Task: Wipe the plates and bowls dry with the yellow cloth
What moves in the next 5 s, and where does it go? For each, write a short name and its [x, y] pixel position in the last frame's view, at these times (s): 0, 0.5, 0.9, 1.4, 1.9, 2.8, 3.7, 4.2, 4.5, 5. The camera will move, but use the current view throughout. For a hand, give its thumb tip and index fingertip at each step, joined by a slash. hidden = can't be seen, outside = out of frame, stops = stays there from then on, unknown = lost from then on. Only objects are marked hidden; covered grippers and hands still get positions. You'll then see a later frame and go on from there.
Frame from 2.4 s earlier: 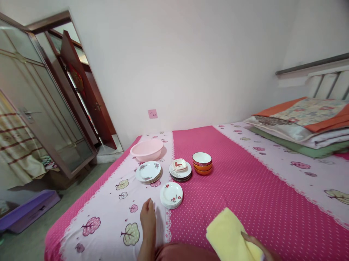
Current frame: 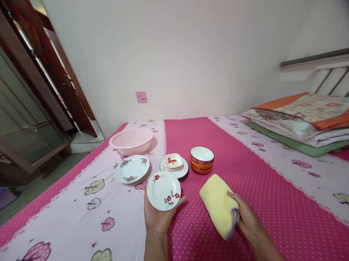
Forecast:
yellow cloth: [219, 204] [178, 187] [186, 189] [187, 193] [194, 186] [191, 187] [183, 193] [189, 194] [183, 192] [204, 209]
small white plate with red flowers: [164, 191] [180, 199] [180, 200] [170, 192] [189, 204] hidden hidden [174, 193] [175, 191] [182, 189]
left hand: [145, 185]/[159, 176] [164, 184]/[176, 179] [170, 192]/[178, 183] [158, 188]/[171, 181] [179, 189]/[188, 181] unknown
right hand: [225, 191]/[221, 189] [188, 200]/[179, 185] [178, 208]/[170, 189] [185, 210]/[174, 198] [189, 195]/[179, 181] [183, 197]/[175, 182] [177, 208]/[167, 192] [191, 216]/[174, 193] [191, 207]/[181, 188] [198, 184]/[195, 182]

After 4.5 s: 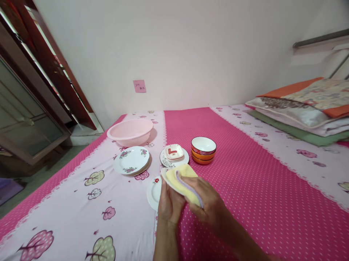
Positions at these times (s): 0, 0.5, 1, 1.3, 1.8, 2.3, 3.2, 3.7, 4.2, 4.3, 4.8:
yellow cloth: [184, 183] [205, 199] [189, 182] [198, 174] [184, 184] [200, 176] [187, 188] [202, 174] [219, 194] [221, 196] [225, 186]
small white plate with red flowers: [176, 182] [183, 180] [186, 182] [188, 183] [167, 175] [192, 192] [171, 176] [200, 192] [195, 190] [195, 192] [203, 181]
left hand: [165, 175]/[176, 168] [178, 182]/[174, 167] [187, 191]/[187, 183] [191, 197]/[189, 174] [153, 179]/[163, 167] [180, 178]/[187, 170] [158, 178]/[173, 170] [186, 178]/[201, 174] [176, 176]/[192, 175] [178, 176]/[189, 176] [185, 176]/[190, 187]
right hand: [191, 198]/[182, 179] [199, 174]/[196, 172] [178, 204]/[171, 184] [196, 180]/[196, 162] [183, 197]/[175, 184] [191, 187]/[185, 171] [178, 206]/[169, 192] [204, 176]/[201, 162] [208, 175]/[201, 172] [208, 178]/[202, 174] [215, 171]/[214, 167]

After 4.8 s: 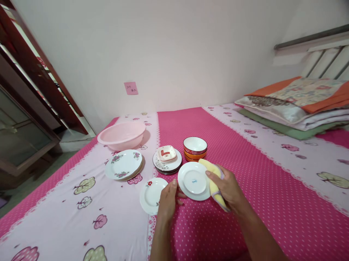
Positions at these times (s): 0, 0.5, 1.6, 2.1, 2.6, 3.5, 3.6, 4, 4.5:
yellow cloth: [215, 184] [192, 192] [229, 168] [241, 165] [235, 165] [233, 166] stops
small white plate with red flowers: [195, 181] [175, 190] [201, 184] [197, 177] [203, 174] stops
small white plate with red flowers: [154, 195] [154, 195] [154, 195] [154, 195] [154, 195] [154, 195] [154, 195] [153, 194] [153, 183]
left hand: [177, 178]/[183, 188] [170, 178]/[177, 184] [192, 188]/[187, 181] [184, 178]/[185, 179] [190, 184]/[182, 182] [146, 190]/[142, 197] [145, 190]/[142, 197] [143, 189]/[140, 192] [143, 181]/[142, 179]
right hand: [204, 171]/[204, 167] [192, 197]/[184, 192] [242, 162]/[231, 156] [256, 162]/[246, 156] [250, 161]/[242, 155] [246, 159]/[239, 153] [246, 159]/[239, 153] unknown

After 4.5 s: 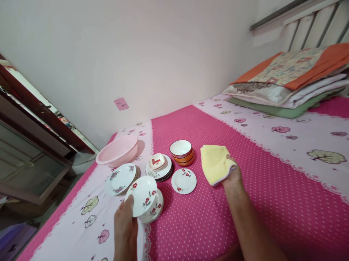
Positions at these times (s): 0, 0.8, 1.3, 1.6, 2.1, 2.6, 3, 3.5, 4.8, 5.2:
yellow cloth: [216, 164] [206, 161] [173, 185] [167, 188] [177, 185] [178, 176] [173, 189] [175, 180] [183, 183] [187, 170]
small white plate with red flowers: [141, 196] [171, 186] [161, 187] [161, 188] [162, 189] [176, 199] [158, 190] [177, 200] [165, 182] [170, 183]
left hand: [133, 195]/[133, 193] [156, 184]/[162, 175] [153, 184]/[161, 176] [163, 191]/[161, 180] [151, 186]/[156, 177] [166, 187]/[173, 178] [147, 190]/[153, 180] [167, 187]/[174, 177] [159, 188]/[155, 176] [170, 193]/[165, 175]
right hand: [227, 155]/[221, 151] [215, 154]/[215, 150] [177, 203]/[163, 197] [160, 207]/[151, 193] [174, 194]/[171, 195] [171, 184]/[163, 175] [170, 199]/[165, 200] [167, 189]/[157, 181] [179, 174]/[178, 167] [185, 167]/[186, 163]

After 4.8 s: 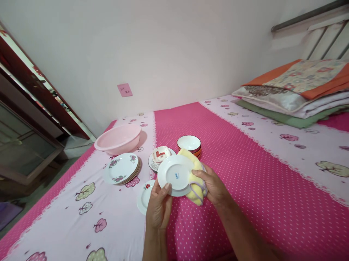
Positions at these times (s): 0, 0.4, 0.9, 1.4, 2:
yellow cloth: [195, 178] [199, 166] [174, 184] [190, 177] [176, 187]
small white plate with red flowers: [176, 175] [181, 177] [174, 177] [168, 176] [164, 176]
left hand: [169, 182]/[163, 168] [182, 188]/[174, 168] [175, 191]/[173, 178] [170, 188]/[163, 169] [143, 183]/[162, 172]
right hand: [192, 169]/[189, 162] [198, 162]/[197, 159] [179, 198]/[162, 188] [191, 177]/[182, 162] [170, 201]/[156, 191]

